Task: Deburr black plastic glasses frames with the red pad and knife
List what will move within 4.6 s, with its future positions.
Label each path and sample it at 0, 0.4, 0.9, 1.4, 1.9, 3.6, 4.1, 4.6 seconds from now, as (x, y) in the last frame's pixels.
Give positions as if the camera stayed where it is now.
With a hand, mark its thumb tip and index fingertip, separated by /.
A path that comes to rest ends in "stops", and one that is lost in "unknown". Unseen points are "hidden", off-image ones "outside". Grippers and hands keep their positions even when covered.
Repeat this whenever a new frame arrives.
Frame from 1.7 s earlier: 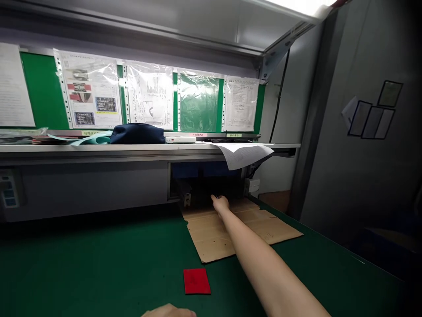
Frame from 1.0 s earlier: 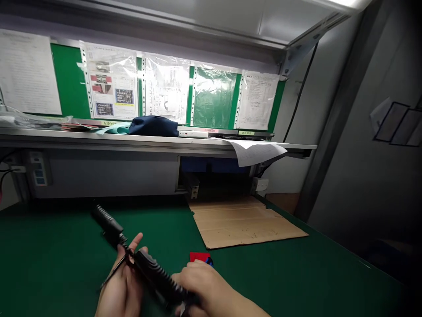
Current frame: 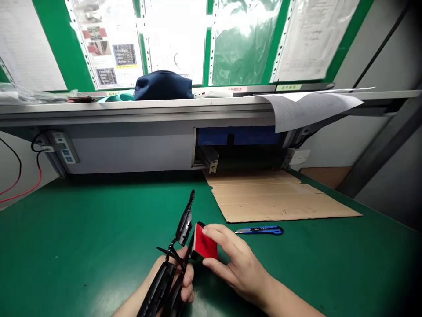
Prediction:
red square pad: (206, 243) (201, 252) (200, 257) (205, 241) (216, 228) (212, 251) stops
thin black plastic sprue: (173, 254) (173, 256) (172, 258) (172, 258) (173, 257) hidden hidden (201, 241)
pair of long black plastic pieces: (163, 292) (163, 293) (161, 293) (162, 294) (163, 294) hidden hidden (200, 278)
curved black plastic piece: (185, 222) (184, 223) (184, 225) (186, 225) (188, 226) hidden hidden (192, 209)
curved black plastic piece: (196, 240) (197, 232) (198, 234) (198, 240) (198, 246) hidden (239, 225) (221, 250)
right hand: (207, 256)/(202, 233) (205, 255)/(193, 238) (206, 259)/(192, 244) (207, 258)/(194, 242) (216, 242)/(204, 228) (204, 289)/(207, 276) (224, 230)/(224, 229) (219, 266)/(221, 249)

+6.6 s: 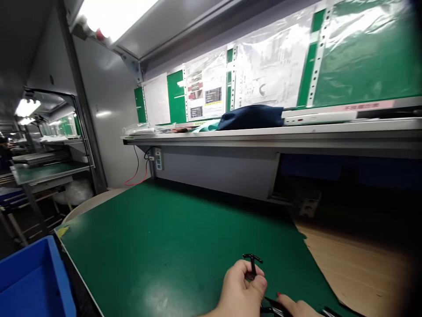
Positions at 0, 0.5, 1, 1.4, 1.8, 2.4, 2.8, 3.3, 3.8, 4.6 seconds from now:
thin black plastic sprue: (253, 264) (134, 193) hidden hidden hidden hidden hidden hidden hidden hidden
pair of long black plastic pieces: hidden hidden (266, 287) (264, 306) outside outside outside outside outside outside
left hand: (272, 276)/(267, 277) (190, 203)/(190, 201) (264, 278)/(282, 293) (262, 272)/(259, 265) (279, 295)/outside outside outside outside (290, 311)/(279, 293) (289, 306)/(282, 301)

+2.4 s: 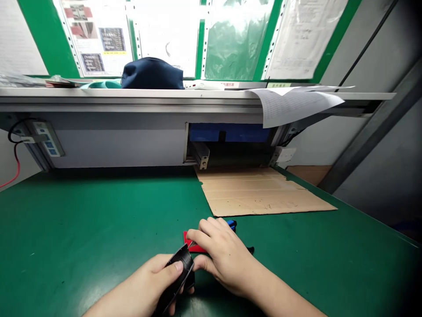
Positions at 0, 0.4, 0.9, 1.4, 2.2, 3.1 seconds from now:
blue utility knife: (221, 229) (221, 231) (200, 263) (223, 229) (227, 228) (209, 247)
pair of long black plastic pieces: (177, 277) (176, 283) (179, 286) (176, 265) (173, 263) (179, 263)
left hand: (189, 257)/(192, 277) (187, 264)/(191, 288) (189, 268)/(183, 292) (179, 246)/(178, 233) (179, 243)/(179, 238) (181, 248)/(186, 252)
right hand: (192, 266)/(189, 240) (184, 263)/(198, 252) (201, 271)/(212, 271) (194, 270)/(197, 247) (184, 258)/(200, 248) (193, 255)/(209, 258)

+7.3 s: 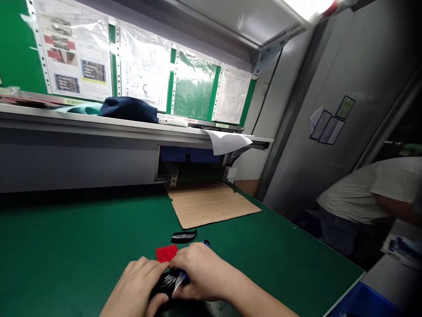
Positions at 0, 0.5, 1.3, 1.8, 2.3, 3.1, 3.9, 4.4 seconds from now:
blue utility knife: (184, 275) (174, 218) (186, 225) (188, 226) (185, 224) (183, 233) (183, 226) (188, 226)
curved black plastic piece: (167, 281) (138, 243) (133, 249) (136, 250) (137, 249) (130, 250) (118, 256) (122, 260)
curved black plastic piece: (183, 237) (183, 237) (183, 237) (183, 237) (183, 237) (168, 250) (134, 240) (136, 244)
left hand: (162, 291)/(171, 266) (149, 251)/(144, 232) (146, 255)/(133, 237) (150, 255)/(139, 239) (148, 255)/(138, 239) (148, 241)/(146, 243) (138, 242)/(134, 227) (139, 247)/(136, 231)
right hand: (179, 291)/(179, 272) (159, 233)/(159, 211) (157, 251)/(161, 246) (155, 249)/(164, 250) (171, 233)/(181, 231) (180, 236)/(174, 241) (157, 249)/(156, 240) (151, 246)/(164, 245)

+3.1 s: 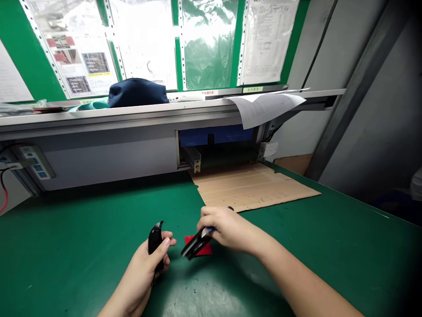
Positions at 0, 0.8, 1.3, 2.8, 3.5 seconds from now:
blue utility knife: (212, 227) (210, 222) (216, 220) (184, 240) (197, 231)
curved black plastic piece: (156, 244) (142, 252) (146, 257) (158, 273) (151, 253)
curved black plastic piece: (196, 244) (155, 235) (158, 239) (159, 246) (153, 229)
left hand: (171, 238)/(171, 237) (158, 241)/(156, 222) (159, 246)/(158, 227) (154, 255)/(153, 231) (156, 234)/(153, 220)
right hand: (209, 230)/(202, 236) (179, 250)/(180, 235) (176, 241)/(190, 240) (186, 253)/(180, 253) (176, 243)/(182, 234)

